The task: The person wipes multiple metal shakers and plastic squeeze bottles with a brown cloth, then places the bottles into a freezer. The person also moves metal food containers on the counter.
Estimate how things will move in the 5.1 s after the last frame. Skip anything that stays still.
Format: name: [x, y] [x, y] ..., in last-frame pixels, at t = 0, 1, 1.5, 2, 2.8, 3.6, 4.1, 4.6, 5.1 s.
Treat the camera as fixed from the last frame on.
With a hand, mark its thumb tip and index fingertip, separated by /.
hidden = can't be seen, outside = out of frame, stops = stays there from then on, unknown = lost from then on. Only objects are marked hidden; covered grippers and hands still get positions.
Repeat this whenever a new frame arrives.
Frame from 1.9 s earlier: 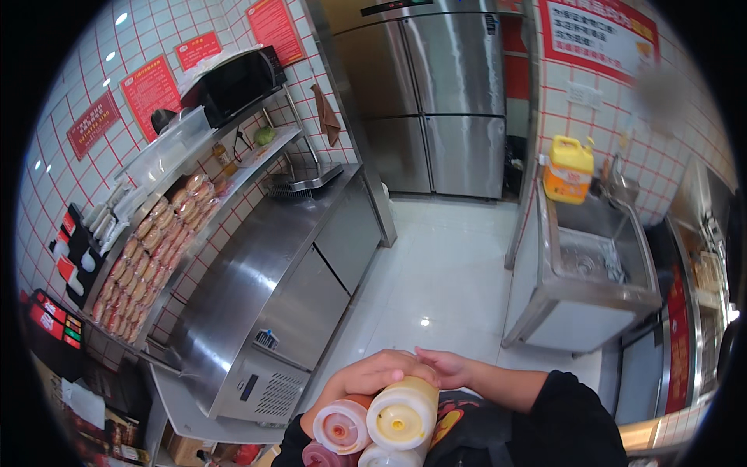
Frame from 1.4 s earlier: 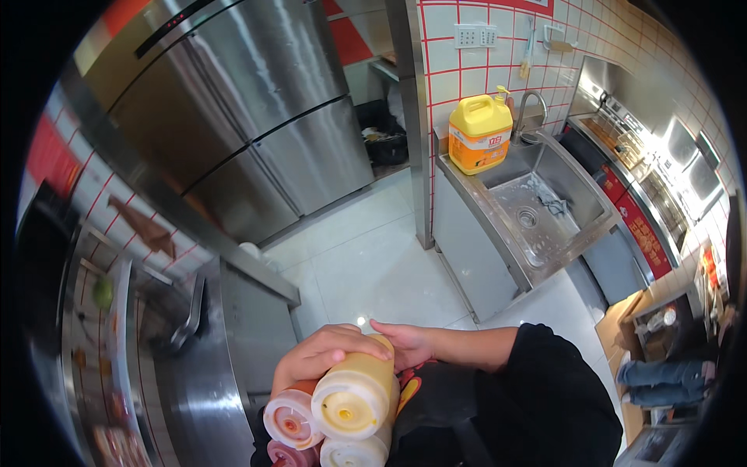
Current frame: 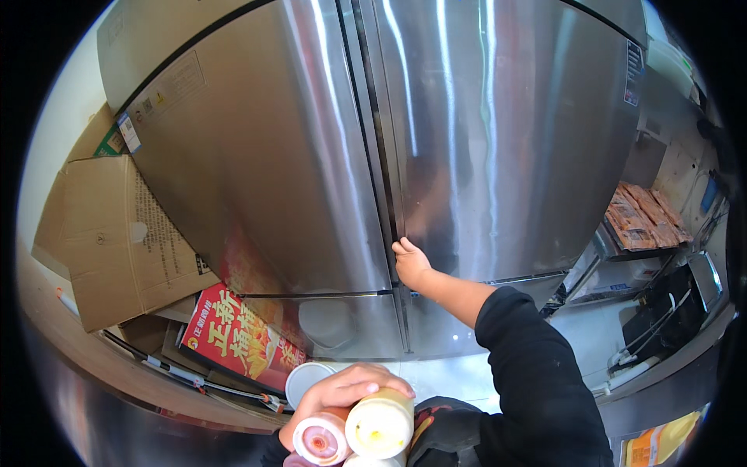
yellow sauce squeeze bottle: [382, 423] [433, 395] [460, 300] [542, 218] [518, 163] [507, 148] stops
white sauce squeeze bottle: [376, 461] [377, 391] [456, 233] [525, 178] [514, 146] [512, 171] [526, 194] [518, 165] [521, 139]
orange-red sauce squeeze bottle: [323, 435] [397, 386] [403, 318] [441, 294] [450, 276] [442, 276] [440, 277] [449, 278] [447, 307]
dark red sauce squeeze bottle: [299, 462] [347, 381] [369, 322] [410, 286] [432, 264] [418, 256] [418, 260] [428, 265] [409, 306]
stainless steel freezer door: [514, 146] [679, 270] [657, 254] stops
left hand: [393, 412]/[419, 394] [466, 389]/[470, 409] [464, 286]/[485, 309] [494, 258]/[505, 262] [476, 240]/[497, 250] [474, 250]/[473, 244] [442, 236]/[467, 268] [432, 236]/[472, 265] [459, 226]/[461, 242]
right hand: [405, 272]/[406, 262] [590, 436]/[588, 438] [452, 353]/[466, 310] [517, 264]/[519, 245] [508, 173]/[522, 174] [492, 293]/[463, 249] [520, 219]/[526, 213] [516, 177]/[522, 171] [497, 208]/[493, 198]

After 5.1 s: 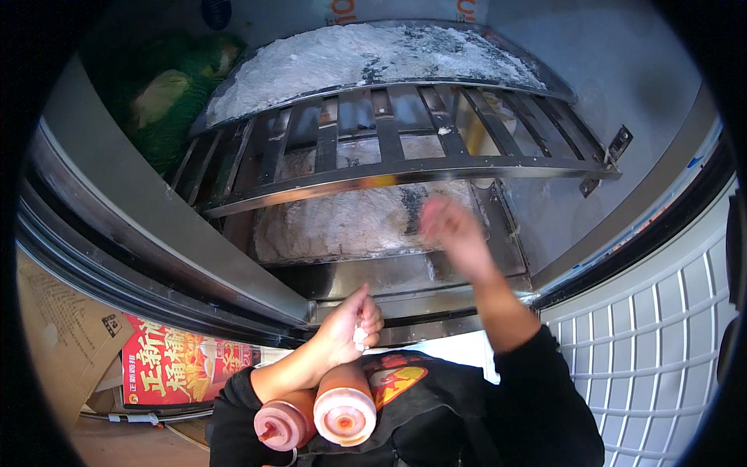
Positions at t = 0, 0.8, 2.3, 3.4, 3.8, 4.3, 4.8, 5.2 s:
orange-red sauce squeeze bottle: [344, 404] [512, 214] [494, 161] stops
dark red sauce squeeze bottle: [287, 420] [307, 423] [507, 233] [507, 184] stops
crumpled white tissue: [360, 337] [352, 335] [342, 290] [351, 324] [406, 331] [413, 304] [418, 282] [370, 283]
left hand: [364, 284]/[363, 319] [333, 282]/[343, 324] [341, 250]/[345, 270] [348, 324]/[351, 315] [344, 358]/[357, 353] [289, 369]/[298, 365] stops
right hand: [438, 236]/[434, 218] [503, 194]/[525, 170] [506, 220]/[520, 191] [468, 246]/[484, 235] [412, 336]/[413, 322] [482, 264]/[484, 262] [413, 275]/[418, 277] [369, 281]/[367, 277]

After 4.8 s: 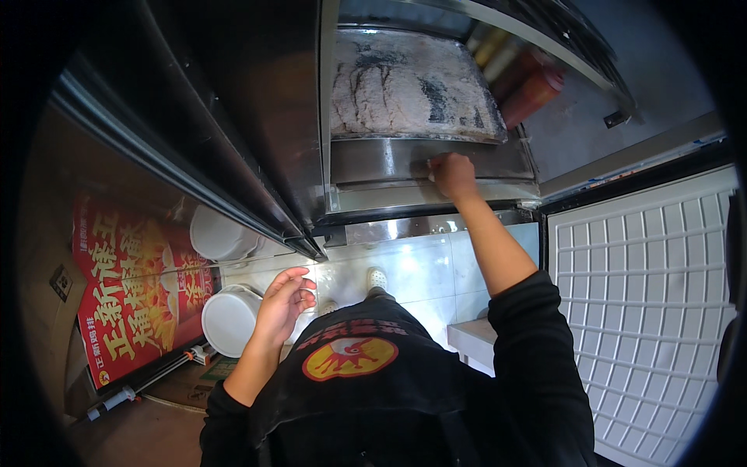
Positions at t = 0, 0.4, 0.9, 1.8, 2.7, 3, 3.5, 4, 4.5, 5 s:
stainless steel freezer door: [642, 315] [642, 315] [642, 315] [642, 315] [642, 315] [642, 315] [642, 315] [642, 315] [650, 364] [584, 300]
crumpled white tissue: [433, 174] [382, 171] [336, 169] [390, 173] [444, 184] [441, 187] [371, 204] [465, 380] outside outside
left hand: [297, 278]/[305, 273] [299, 283]/[307, 276] [298, 293]/[304, 284] [309, 276]/[316, 267] [318, 263]/[326, 256] [319, 267]/[328, 259] [309, 291]/[318, 286] [428, 346]/[430, 344] [563, 401]/[568, 369] [517, 344]/[499, 342]
right hand: [429, 165]/[433, 169] [382, 169]/[379, 164] [346, 166]/[329, 167] [397, 169]/[382, 178] [444, 179]/[434, 183] [443, 183]/[433, 184] [378, 208]/[370, 189] [468, 392]/[473, 370] outside outside

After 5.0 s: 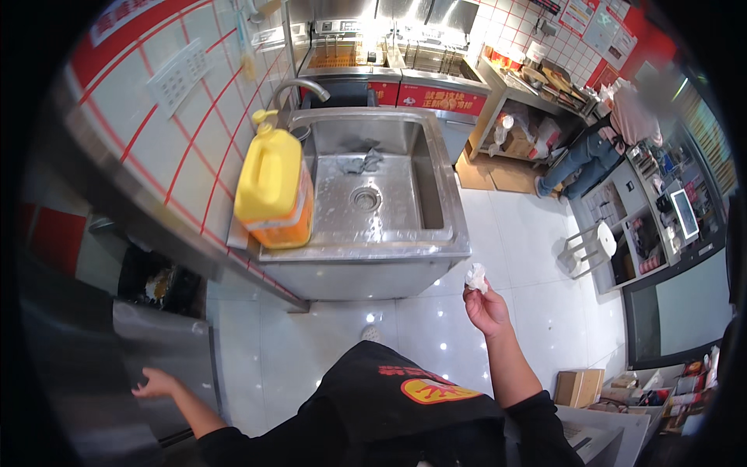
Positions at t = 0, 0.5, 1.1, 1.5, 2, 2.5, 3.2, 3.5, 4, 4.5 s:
stainless steel freezer door: [76, 362] [152, 234] [152, 234] [152, 234] hidden hidden hidden hidden hidden hidden
crumpled white tissue: [476, 278] [505, 177] [476, 76] [422, 39] [349, 108] [349, 108] hidden hidden hidden hidden
left hand: [141, 367]/[132, 389] [295, 158]/[259, 148] [385, 234]/[356, 225] [384, 194]/[359, 192] [460, 237]/[446, 247] [426, 173]/[420, 160] [534, 153]/[533, 156] [579, 206]/[586, 191] [565, 183]/[563, 165] [575, 171]/[569, 161]
right hand: [482, 286]/[476, 268] [511, 184]/[504, 174] [481, 80]/[476, 77] [424, 43]/[424, 39] [354, 105]/[348, 106] [450, 123]/[447, 122] [569, 250]/[568, 248] [593, 302]/[593, 305] [597, 239]/[596, 239] [602, 227]/[600, 228]

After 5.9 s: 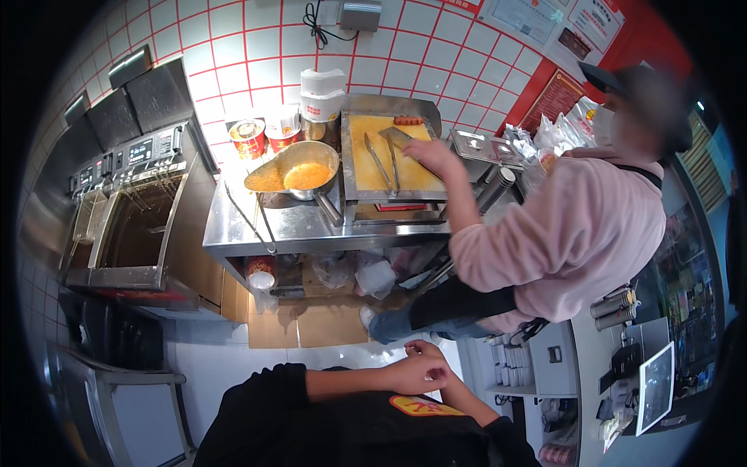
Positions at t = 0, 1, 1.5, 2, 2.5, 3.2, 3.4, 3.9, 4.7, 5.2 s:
left hand: [439, 389]/[443, 379] [393, 371]/[395, 365] [495, 345]/[494, 331] [507, 304]/[505, 296] [449, 283]/[423, 279] [445, 223]/[406, 215] [402, 184]/[362, 183] [435, 100]/[432, 102] [448, 126]/[446, 124] [423, 228]/[420, 224]
right hand: [405, 350]/[405, 344] [435, 374]/[433, 367] [480, 413]/[479, 408] [527, 361]/[526, 356] [547, 306]/[544, 301] [534, 264]/[529, 258] [534, 260]/[529, 255] [521, 244]/[516, 238] [509, 226]/[501, 221] [510, 226]/[503, 220]

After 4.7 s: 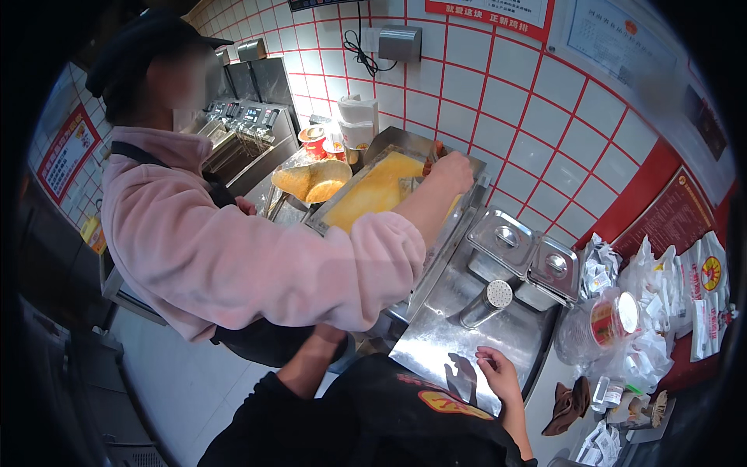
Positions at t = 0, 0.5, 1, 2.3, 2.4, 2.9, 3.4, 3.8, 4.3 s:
small metal mesh strainer: hidden hidden hidden [316, 134] [317, 134] [299, 113] [325, 111] [310, 122] [311, 134]
left hand: [460, 196]/[462, 193] [361, 292]/[364, 286] [356, 317]/[357, 309] [309, 152]/[304, 153] [310, 151]/[311, 156] [292, 140]/[298, 140] [318, 143]/[325, 146] [314, 147]/[317, 147] [315, 140]/[311, 143]
right hand: [479, 362]/[479, 349] [484, 363]/[483, 351] [483, 364]/[482, 353] [478, 389]/[481, 389] [477, 393]/[481, 392] [476, 389]/[479, 387] [471, 383]/[476, 380] [466, 386]/[472, 385] [450, 383]/[454, 384]

